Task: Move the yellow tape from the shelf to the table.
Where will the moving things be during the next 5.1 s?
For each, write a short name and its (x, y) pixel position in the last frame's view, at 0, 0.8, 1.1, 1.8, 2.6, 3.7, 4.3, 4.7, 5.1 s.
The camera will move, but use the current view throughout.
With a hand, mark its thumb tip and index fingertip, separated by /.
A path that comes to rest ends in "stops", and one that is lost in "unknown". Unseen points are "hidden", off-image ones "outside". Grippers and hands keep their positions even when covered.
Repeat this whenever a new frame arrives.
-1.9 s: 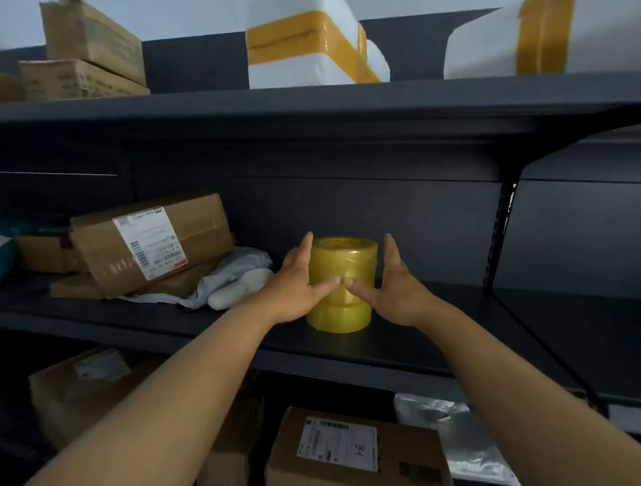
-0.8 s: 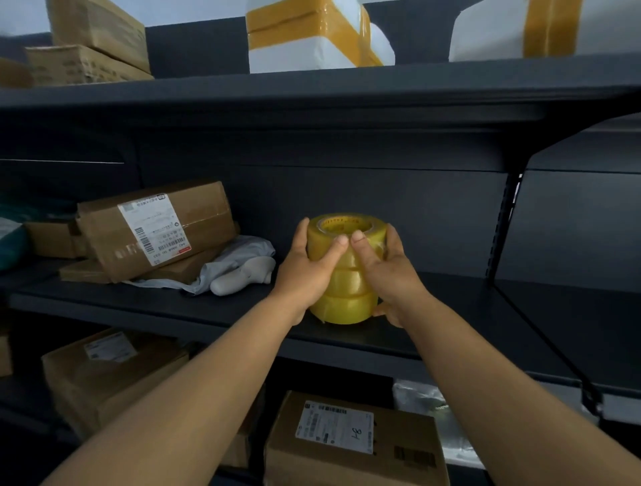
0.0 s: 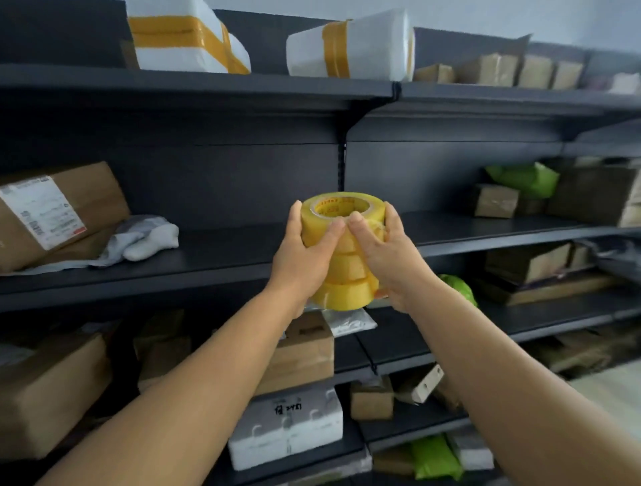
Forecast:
stack of yellow tape rolls: (345, 269) outside hidden hidden hidden hidden hidden outside outside
yellow tape roll: (343, 215) outside hidden hidden hidden hidden hidden outside outside
left hand: (341, 213)/(298, 192) outside unknown
right hand: (350, 209)/(389, 198) outside unknown

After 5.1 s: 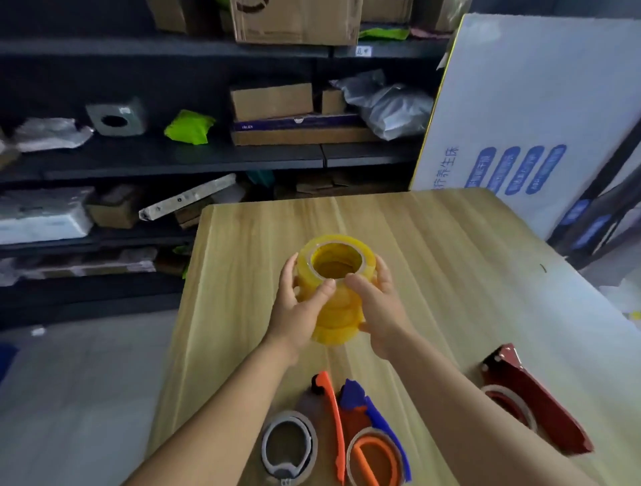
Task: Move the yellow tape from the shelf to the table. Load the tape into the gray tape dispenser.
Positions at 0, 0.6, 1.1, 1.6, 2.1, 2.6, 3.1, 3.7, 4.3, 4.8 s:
stack of yellow tape rolls: (337, 309) (326, 317) (324, 323) (315, 328) stops
yellow tape roll: (337, 265) (322, 284) (319, 290) stops
gray and orange tape dispenser: (306, 429) (306, 429) (306, 429) (306, 429) (315, 420) (335, 403) (331, 422) (323, 412) stops
nearly empty tape roll with red core: (289, 447) (289, 447) (289, 447) (289, 447) (301, 444) (322, 420) (309, 438) (314, 437) (318, 433) (320, 432)
left hand: (332, 277)/(297, 248) (319, 303)/(291, 279) (319, 305)/(280, 287) (297, 419)/(273, 375) (287, 440)/(279, 401) (303, 412)/(299, 397) (285, 428)/(291, 423) (291, 426)/(288, 418) (300, 423)/(298, 405) (292, 418)/(295, 407)
right hand: (342, 275)/(360, 250) (328, 300)/(340, 274) (324, 298)/(345, 280) (283, 418)/(307, 367) (309, 461)/(309, 405) (335, 440)/(338, 387) (328, 435)/(332, 420) (329, 445)/(344, 419) (335, 426)/(342, 411) (339, 426)/(345, 415)

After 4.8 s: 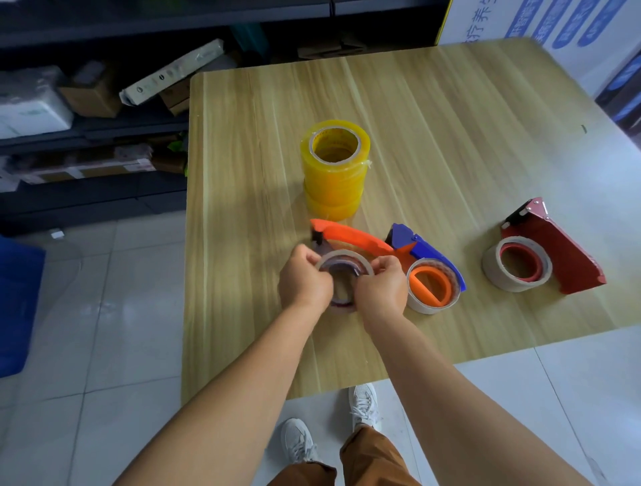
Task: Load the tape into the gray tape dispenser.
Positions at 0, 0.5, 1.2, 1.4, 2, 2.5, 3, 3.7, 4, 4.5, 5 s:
yellow tape roll: (335, 149) (335, 149) (335, 149) (335, 149) (335, 149) (338, 147) (335, 139) (329, 175) (336, 221) (359, 249) (335, 251)
gray and orange tape dispenser: (346, 263) (360, 250) (349, 256) stops
nearly empty tape roll with red core: (344, 280) (346, 273) (259, 230) (259, 219) stops
left hand: (316, 270)/(318, 261) (333, 256)/(332, 262) (242, 245)/(221, 216) (255, 238)/(221, 208) (270, 184)/(254, 175) (335, 150)/(314, 122) (338, 162)/(333, 155) (289, 149)/(303, 167) (300, 199)/(317, 211) (311, 237)/(310, 233) (311, 255)/(299, 235)
right hand: (361, 276)/(368, 265) (366, 258)/(358, 256) (276, 235)/(279, 207) (265, 228)/(274, 204) (278, 194)/(283, 167) (342, 160)/(366, 141) (357, 168)/(364, 134) (338, 164)/(362, 131) (326, 228)/(353, 193) (350, 255)/(356, 238) (359, 244)/(354, 228)

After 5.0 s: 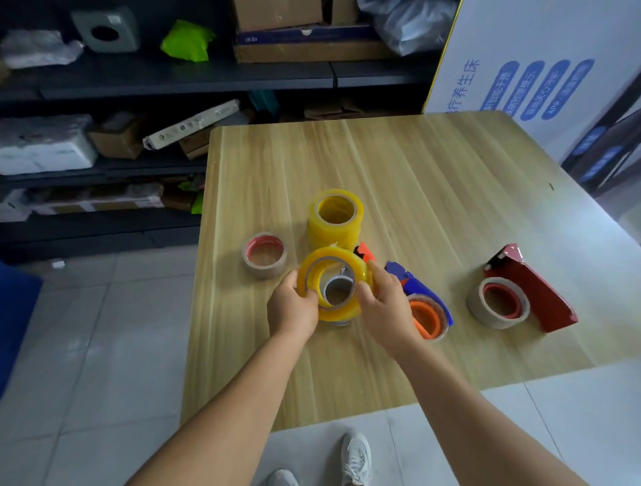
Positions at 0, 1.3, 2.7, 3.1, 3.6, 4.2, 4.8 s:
yellow tape roll: (335, 284) (346, 296) (336, 308) (336, 310) (337, 320) (334, 324) (336, 317)
gray and orange tape dispenser: (346, 281) (346, 281) (337, 292) (333, 294) (336, 304) (333, 307) (339, 294)
left hand: (313, 287)/(302, 268) (361, 313)/(314, 265) (347, 327)/(307, 279) (311, 288)/(305, 282) (317, 290)/(316, 286) (309, 304)/(300, 297) (306, 285)/(301, 290)
right hand: (357, 278)/(353, 264) (373, 296)/(373, 273) (339, 314)/(359, 294) (355, 290)/(355, 283) (369, 302)/(367, 300) (363, 308)/(363, 304) (348, 297)/(353, 286)

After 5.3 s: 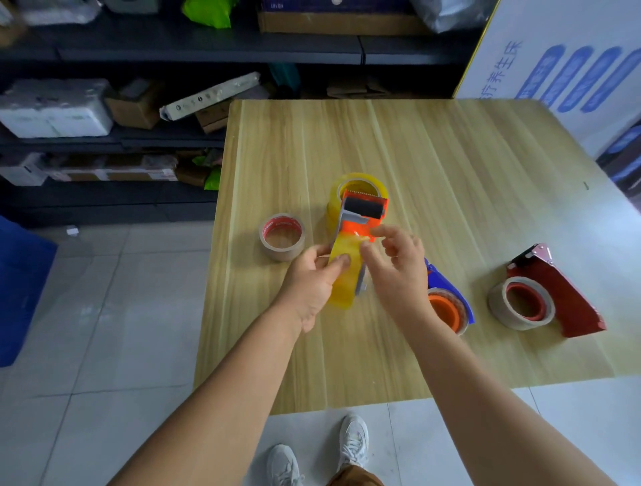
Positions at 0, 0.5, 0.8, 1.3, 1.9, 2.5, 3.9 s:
yellow tape roll: (346, 271) (348, 286) (361, 290) (365, 288) (376, 287) (374, 283) (381, 284)
gray and orange tape dispenser: (359, 238) (352, 249) (361, 255) (372, 253) (367, 252) (361, 251) (357, 259)
left hand: (347, 255)/(342, 246) (353, 271)/(337, 256) (369, 280)/(353, 229) (369, 272)/(345, 223) (385, 288)/(362, 220) (388, 282)/(358, 227) (326, 208)/(327, 216)
right hand: (362, 241)/(369, 227) (358, 250)/(357, 248) (383, 240)/(381, 242) (401, 228)/(398, 234) (380, 211)/(376, 214) (355, 253)/(363, 267) (362, 248)/(374, 243)

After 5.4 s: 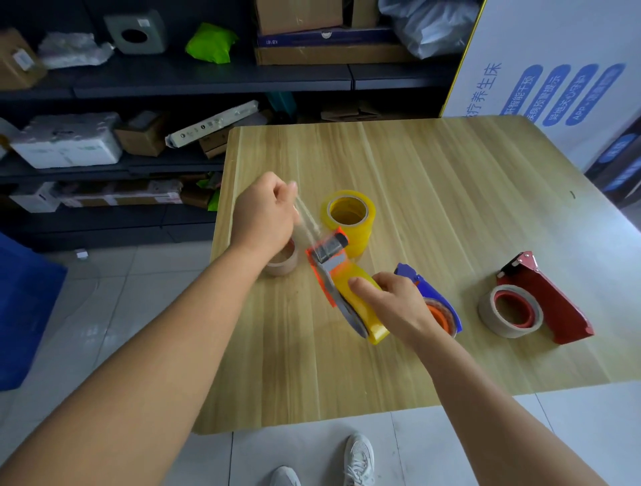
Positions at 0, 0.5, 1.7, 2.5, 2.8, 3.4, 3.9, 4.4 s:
yellow tape roll: (362, 304) (371, 310) (365, 305) (362, 305) (359, 303) (351, 290) (337, 285) (341, 286)
gray and orange tape dispenser: (338, 281) (343, 290) (340, 285) (339, 283) (332, 277) (326, 264) (311, 262) (315, 262)
left hand: (291, 178)/(290, 199) (267, 149)/(269, 166) (252, 219)/(255, 228) (257, 242)/(263, 234) (262, 260)/(264, 252) (242, 249)/(281, 254) (274, 255)/(272, 240) (287, 255)/(277, 248)
right hand: (349, 275)/(359, 292) (364, 290)/(362, 293) (375, 270)/(358, 282) (370, 266)/(355, 277) (363, 261)/(350, 278) (358, 244)/(346, 266) (342, 234)/(331, 259) (349, 233)/(339, 258)

